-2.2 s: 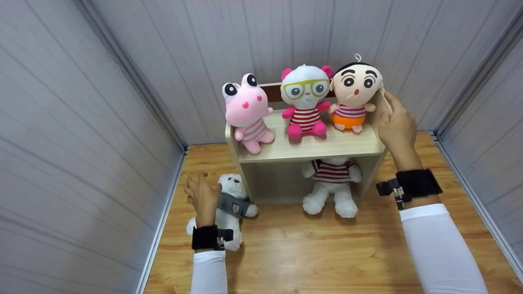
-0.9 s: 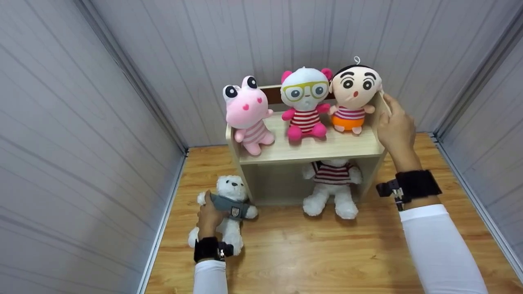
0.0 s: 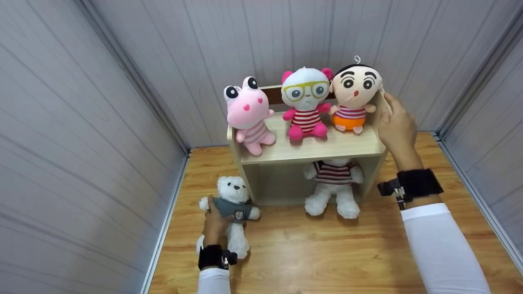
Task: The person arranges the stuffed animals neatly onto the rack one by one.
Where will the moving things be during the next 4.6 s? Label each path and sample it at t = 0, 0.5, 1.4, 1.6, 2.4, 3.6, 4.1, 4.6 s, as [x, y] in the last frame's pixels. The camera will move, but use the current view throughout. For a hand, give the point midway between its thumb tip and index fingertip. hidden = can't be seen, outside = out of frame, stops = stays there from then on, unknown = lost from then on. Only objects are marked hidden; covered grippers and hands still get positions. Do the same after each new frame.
white teddy bear in grey sweater: [230, 212] [231, 213] [231, 218] [231, 220] [230, 224] [229, 229] [232, 230] [240, 232]
left hand: [218, 204] [218, 207] [221, 216] [221, 219] [221, 225] [220, 232] [224, 232] [231, 229]

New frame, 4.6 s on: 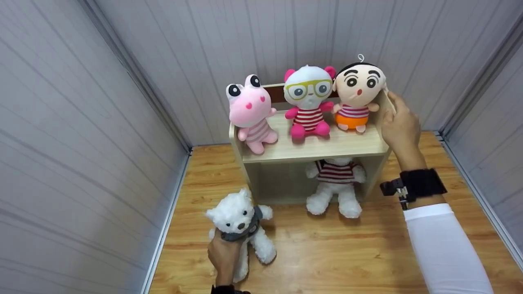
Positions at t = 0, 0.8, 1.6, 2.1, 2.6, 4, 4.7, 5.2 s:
white teddy bear in grey sweater: [241, 230] [255, 228] [266, 218] [269, 212] [272, 206] [277, 190] [277, 186] [278, 183]
left hand: [233, 227] [250, 229] [260, 220] [260, 213] [260, 204] [264, 192] [265, 186] [269, 181]

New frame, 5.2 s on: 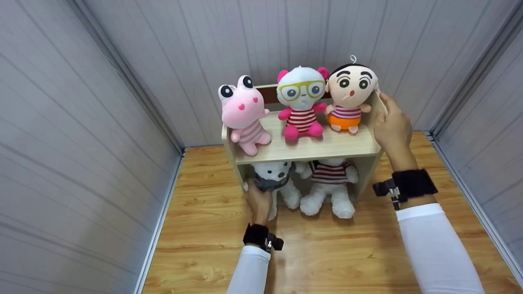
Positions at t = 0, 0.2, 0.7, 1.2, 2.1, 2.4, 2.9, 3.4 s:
left hand: [262, 182] [263, 182] [263, 181] [262, 181] [260, 178] [257, 177] [255, 189] [263, 212]

